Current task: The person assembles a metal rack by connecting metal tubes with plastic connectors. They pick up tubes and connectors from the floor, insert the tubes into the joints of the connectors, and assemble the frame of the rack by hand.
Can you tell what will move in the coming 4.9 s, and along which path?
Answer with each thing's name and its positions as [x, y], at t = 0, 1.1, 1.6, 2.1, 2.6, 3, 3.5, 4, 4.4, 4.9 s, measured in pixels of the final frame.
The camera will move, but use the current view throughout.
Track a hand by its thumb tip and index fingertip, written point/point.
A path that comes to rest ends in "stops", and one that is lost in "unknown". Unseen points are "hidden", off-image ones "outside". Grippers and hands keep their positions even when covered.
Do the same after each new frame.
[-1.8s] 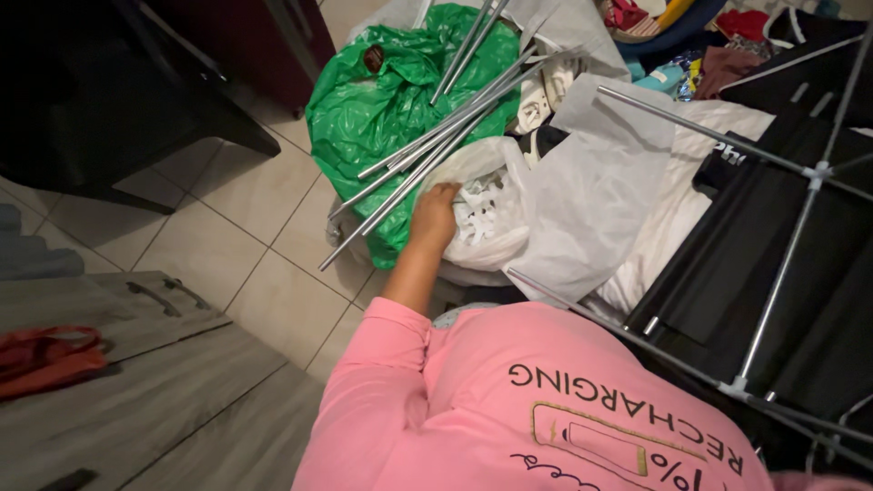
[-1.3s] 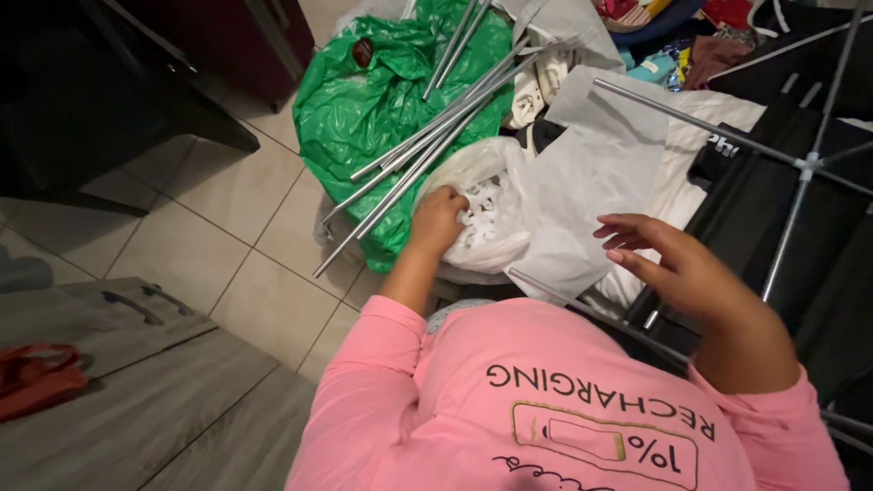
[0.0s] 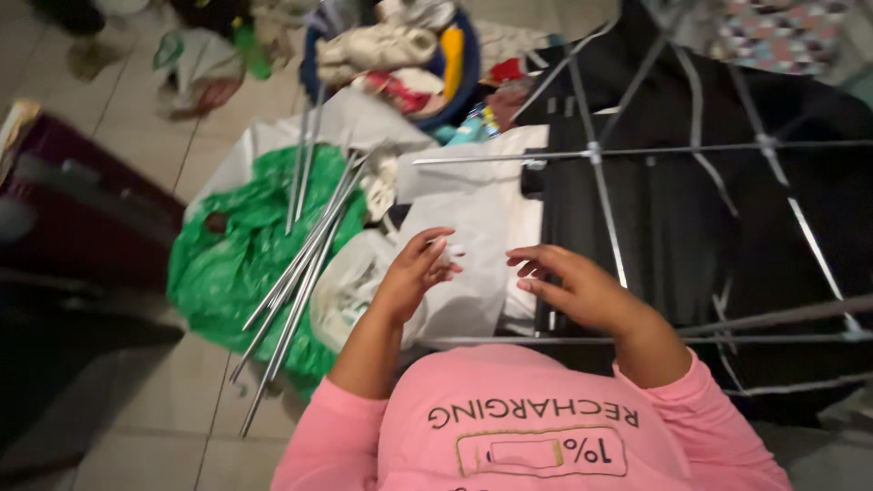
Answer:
white plastic corner connector: [445, 255] [598, 155] [691, 83] outside outside outside outside outside stops
left hand: [442, 245]/[449, 232] [602, 164]/[598, 144] [683, 104]/[694, 70] outside [713, 8]/outside [708, 11]/outside [696, 12]/outside outside [712, 3]/outside [706, 4]/outside
right hand: [525, 286]/[511, 257] [812, 120]/[790, 109] [658, 49]/[667, 24] [669, 51]/[662, 45] [662, 61]/[660, 47] [676, 43]/[664, 47] [676, 43]/[662, 50] [666, 50]/[657, 53] [662, 58]/[656, 50] [671, 46]/[659, 53]

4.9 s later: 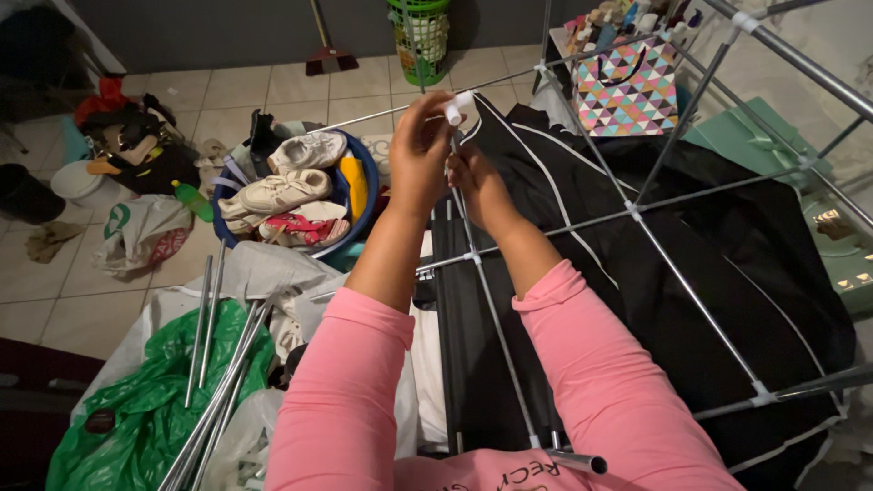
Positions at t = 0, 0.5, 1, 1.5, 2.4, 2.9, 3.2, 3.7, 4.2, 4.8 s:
white plastic corner connector: [458, 106] [452, 107] [452, 114] [451, 116] [447, 115] [447, 111] [447, 110] [434, 107] [434, 106] [427, 109]
left hand: [451, 128]/[449, 100] [447, 121]/[443, 99] [440, 114]/[439, 113] [437, 110]/[434, 90] [436, 111]/[438, 95] [432, 106]/[447, 100] [446, 127]/[447, 105] [423, 107]/[435, 109] [437, 113]/[449, 114] [435, 119]/[445, 109]

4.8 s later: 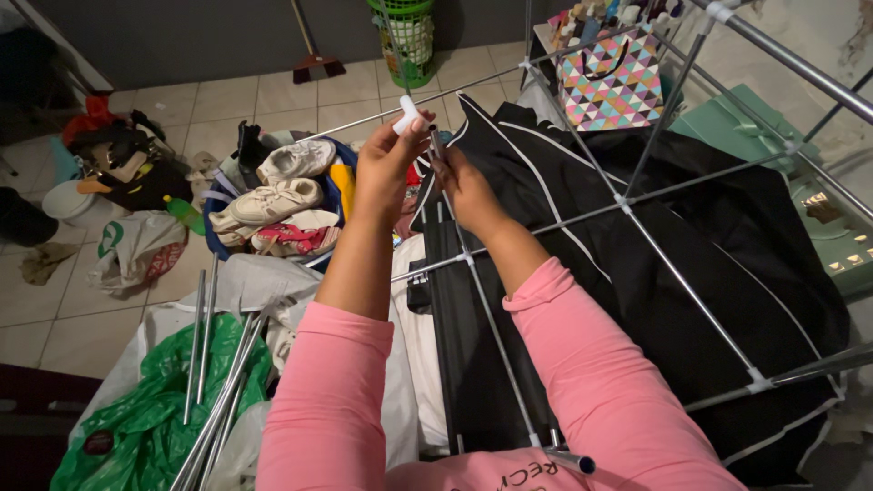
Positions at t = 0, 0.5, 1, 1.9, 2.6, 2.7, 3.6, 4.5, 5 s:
white plastic corner connector: [406, 116] [411, 117] [422, 119] [428, 128] [432, 147] [434, 146] [455, 132] [449, 136] hidden
left hand: [415, 125]/[424, 115] [426, 132]/[429, 119] [432, 139]/[435, 128] [440, 151]/[443, 136] [475, 179]/[476, 163] [481, 180]/[485, 172] stops
right hand: [437, 164]/[438, 166] [436, 164]/[435, 157] [438, 166]/[437, 166] [436, 122]/[426, 92] [402, 114]/[421, 136] [394, 114]/[401, 122] [438, 101]/[420, 106] [451, 106]/[438, 105] [420, 108]/[451, 123]

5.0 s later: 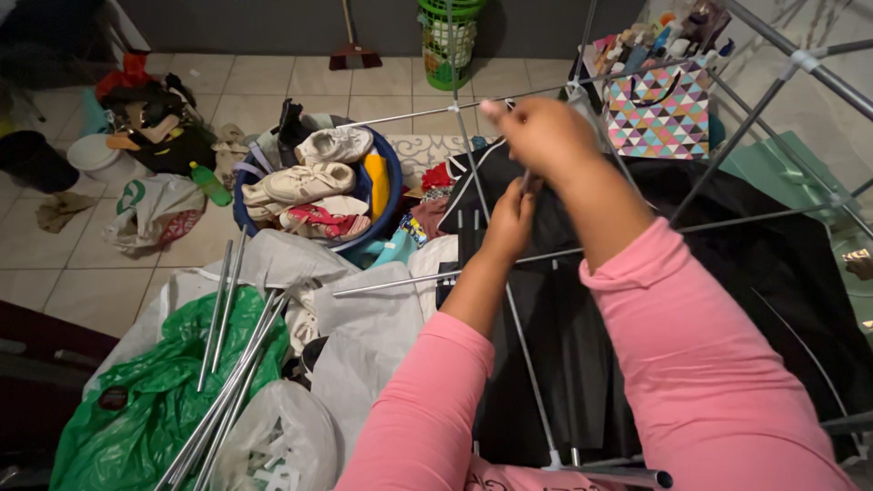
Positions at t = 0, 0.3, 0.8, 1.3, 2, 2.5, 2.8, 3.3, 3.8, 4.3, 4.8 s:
white plastic corner connector: hidden hidden hidden [521, 160] [518, 154] [515, 145] [513, 142] [511, 145] [506, 151] stops
right hand: [487, 110]/[514, 129] [490, 135]/[506, 162] [495, 126]/[496, 146] [507, 116]/[498, 148] [518, 136]/[504, 148] [540, 119]/[504, 136] [540, 134]/[511, 124] [482, 153]/[518, 123] [491, 166]/[498, 131] [504, 172]/[490, 140] [494, 161]/[511, 147]

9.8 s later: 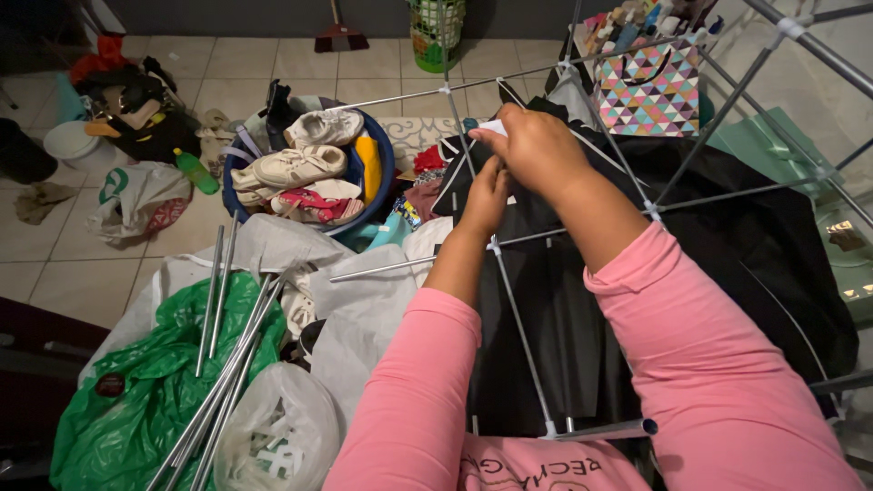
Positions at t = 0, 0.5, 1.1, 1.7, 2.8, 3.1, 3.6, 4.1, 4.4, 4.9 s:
white plastic corner connector: [491, 130] [495, 128] [498, 129] [512, 113] [512, 113] [512, 113] [512, 113] [512, 113] hidden hidden
left hand: [508, 172]/[512, 156] [509, 171]/[515, 161] [508, 171]/[514, 158] [510, 162]/[510, 159] [495, 233]/[488, 232] [495, 260]/[495, 258] [487, 285]/[492, 285] [468, 320]/[471, 321] [434, 345]/[440, 347] [448, 357]/[446, 354]
right hand: [474, 136]/[510, 130] [476, 133]/[514, 136] [480, 138]/[515, 138] [570, 187]/[578, 170] [634, 305]/[620, 301] [617, 322]/[603, 318] [604, 333]/[591, 329] [587, 333]/[573, 331] [579, 339]/[567, 337] [580, 365]/[570, 361]

